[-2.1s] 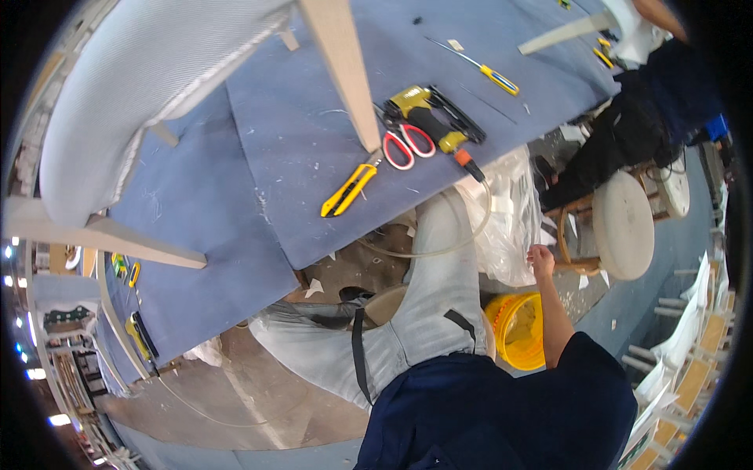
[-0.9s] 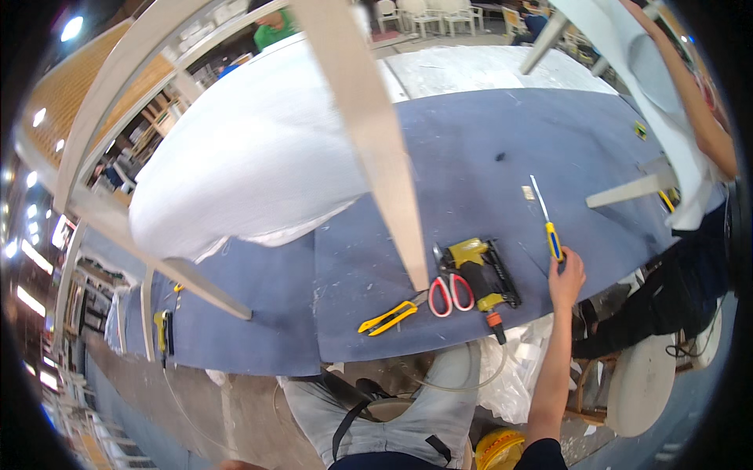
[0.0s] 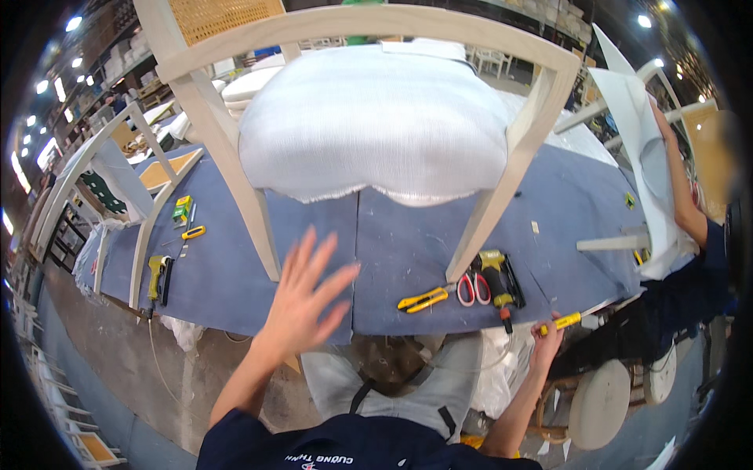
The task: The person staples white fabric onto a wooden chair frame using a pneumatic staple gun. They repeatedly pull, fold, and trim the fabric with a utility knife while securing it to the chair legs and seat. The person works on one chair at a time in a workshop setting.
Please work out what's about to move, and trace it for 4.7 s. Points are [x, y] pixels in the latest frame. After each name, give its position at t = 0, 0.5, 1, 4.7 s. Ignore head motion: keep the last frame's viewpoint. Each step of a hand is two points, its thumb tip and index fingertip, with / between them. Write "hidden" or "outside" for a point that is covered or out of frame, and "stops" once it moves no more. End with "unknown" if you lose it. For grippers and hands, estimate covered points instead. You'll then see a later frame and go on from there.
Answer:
yellow and blue screwdriver: [562, 322] [536, 289] [508, 170] hidden
white seat fabric: [371, 123] [367, 104] [334, 35] [356, 34]
left hand: [341, 305]/[355, 267] [454, 135]/[448, 88] [454, 50]/outside [480, 74]/[468, 24]
right hand: [548, 321]/[554, 313] [530, 320]/[551, 292] [512, 197]/[524, 168] unknown

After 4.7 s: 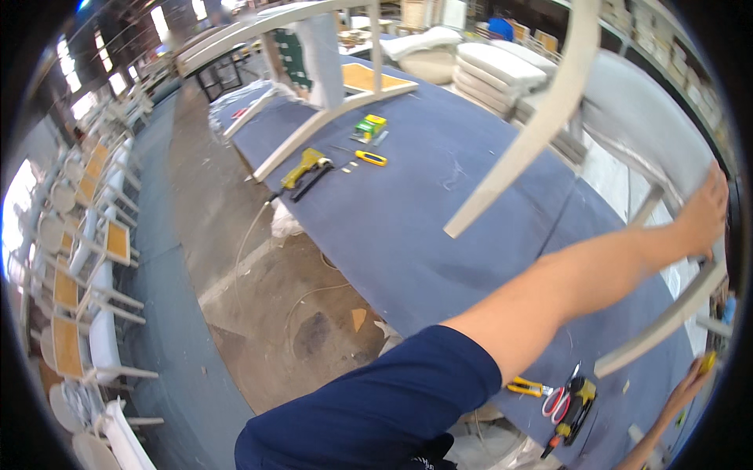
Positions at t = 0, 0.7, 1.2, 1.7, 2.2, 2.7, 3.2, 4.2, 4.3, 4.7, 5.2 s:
yellow utility knife: [527, 387] [527, 387] [527, 387] [527, 387] [527, 387] [518, 384] [586, 447] hidden hidden hidden hidden
white seat fabric: [653, 123] [642, 145] [635, 260] [662, 279] [666, 278] [685, 282] [688, 288] [687, 297] [686, 293] [679, 284] [678, 285]

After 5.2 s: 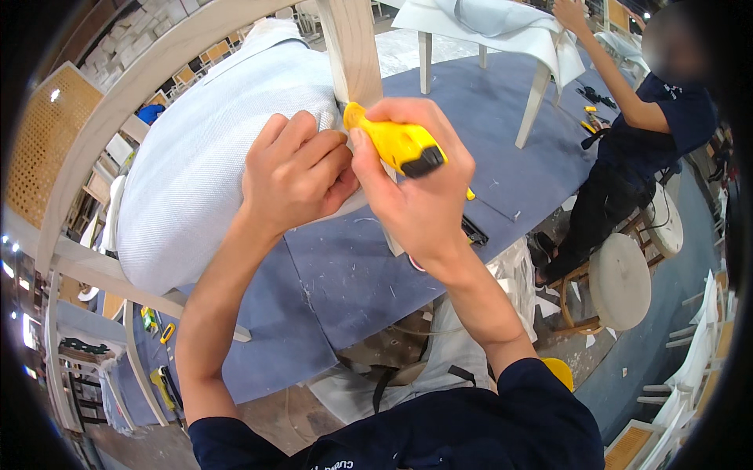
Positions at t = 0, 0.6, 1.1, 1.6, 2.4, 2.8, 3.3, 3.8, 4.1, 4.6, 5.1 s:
yellow utility knife: [391, 140] [432, 172] [478, 201] [482, 206] stops
white seat fabric: [218, 164] [209, 162] [224, 149] [213, 155] [219, 160] [231, 153] [224, 148] [224, 153] [227, 154] [244, 153] [248, 162]
left hand: [342, 164]/[341, 152] [345, 169]/[337, 159] [370, 166]/[358, 158] [360, 170]/[345, 164] [366, 176]/[365, 158] [359, 167]/[351, 159] [360, 169]/[350, 161] [359, 169]/[351, 162] [365, 175]/[367, 159] [320, 158]/[313, 93] [340, 147]/[329, 79]
right hand: [358, 139]/[375, 115] [394, 176]/[409, 145] [470, 205]/[463, 189] [337, 209]/[332, 189] [367, 182]/[354, 186] [353, 184]/[337, 192] [352, 182]/[338, 195] [352, 184]/[339, 201] [357, 184]/[353, 204] [354, 194]/[351, 210] [369, 194]/[370, 218]

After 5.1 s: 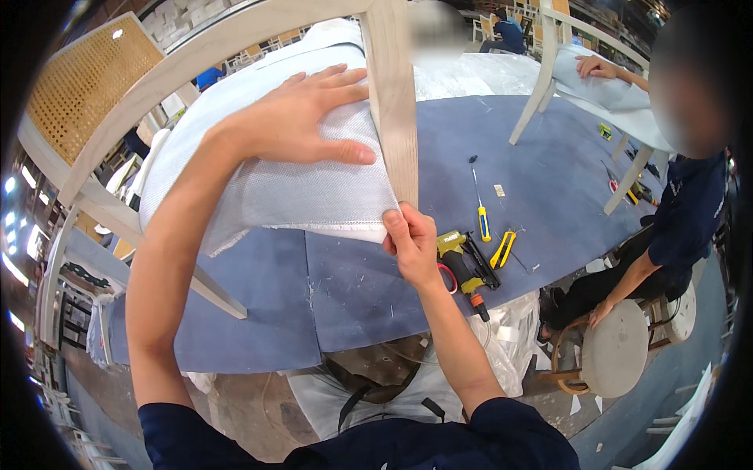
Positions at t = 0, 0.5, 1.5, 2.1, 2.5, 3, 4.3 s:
white seat fabric: [277, 153] [289, 153] [293, 162] [293, 160] [282, 166] [255, 148] [274, 147]
left hand: [367, 158]/[373, 88] [369, 151]/[366, 99] [349, 134]/[342, 87] [342, 133]/[344, 85] [345, 140]/[345, 88] [382, 154]/[374, 86] [358, 173]/[357, 90]
right hand: [388, 211]/[385, 235] [382, 223]/[382, 200] [342, 206]/[363, 172] [349, 180]/[342, 172] [350, 192]/[345, 191] [381, 199]/[365, 215] [393, 205]/[363, 204]

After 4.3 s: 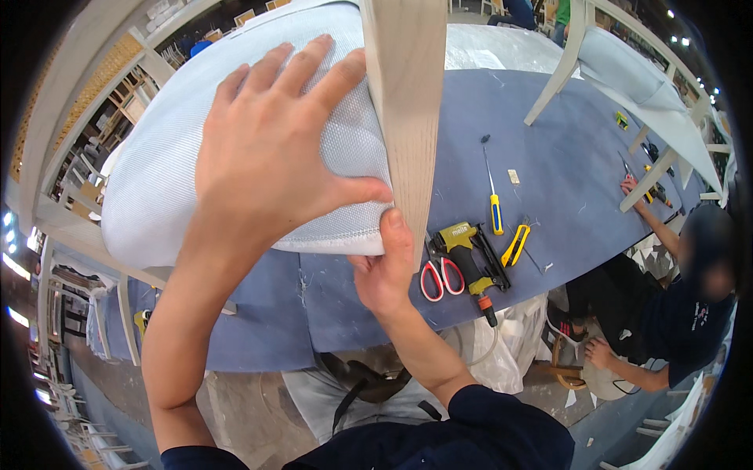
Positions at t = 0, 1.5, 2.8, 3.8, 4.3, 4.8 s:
white seat fabric: [241, 141] [264, 141] [229, 138] [230, 135] [230, 133] [223, 135]
left hand: [352, 172]/[350, 60] [337, 168]/[320, 71] [358, 168]/[336, 60] stops
right hand: [397, 211]/[360, 207] [348, 200]/[325, 175] [372, 199]/[357, 171] unknown

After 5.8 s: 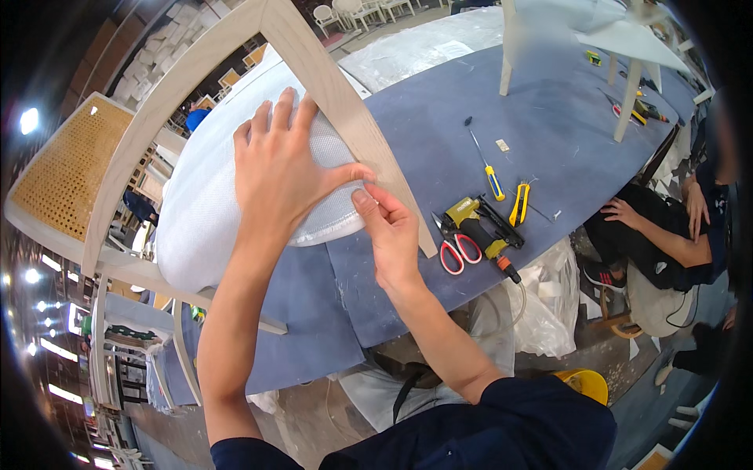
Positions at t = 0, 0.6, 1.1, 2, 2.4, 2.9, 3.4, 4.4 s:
pneumatic staple gun: [480, 228] [480, 228] [480, 228] [480, 228] [480, 228] [480, 228] [480, 228] [498, 198]
white seat fabric: [247, 182] [252, 166] [259, 172] [272, 168] [288, 167] [293, 167] [255, 173] [246, 189]
left hand: [368, 172]/[314, 96] [354, 181]/[313, 95] [347, 177]/[308, 102] [349, 172]/[307, 100] [343, 187]/[306, 110] [350, 180]/[308, 104] [355, 177]/[316, 106] [353, 177]/[317, 109]
right hand: [359, 194]/[356, 183] [372, 194]/[363, 216] [373, 193]/[358, 204] [366, 186]/[350, 169] [370, 211]/[353, 193] [347, 190]/[347, 173] [352, 181]/[346, 170] [491, 200]/[503, 195]

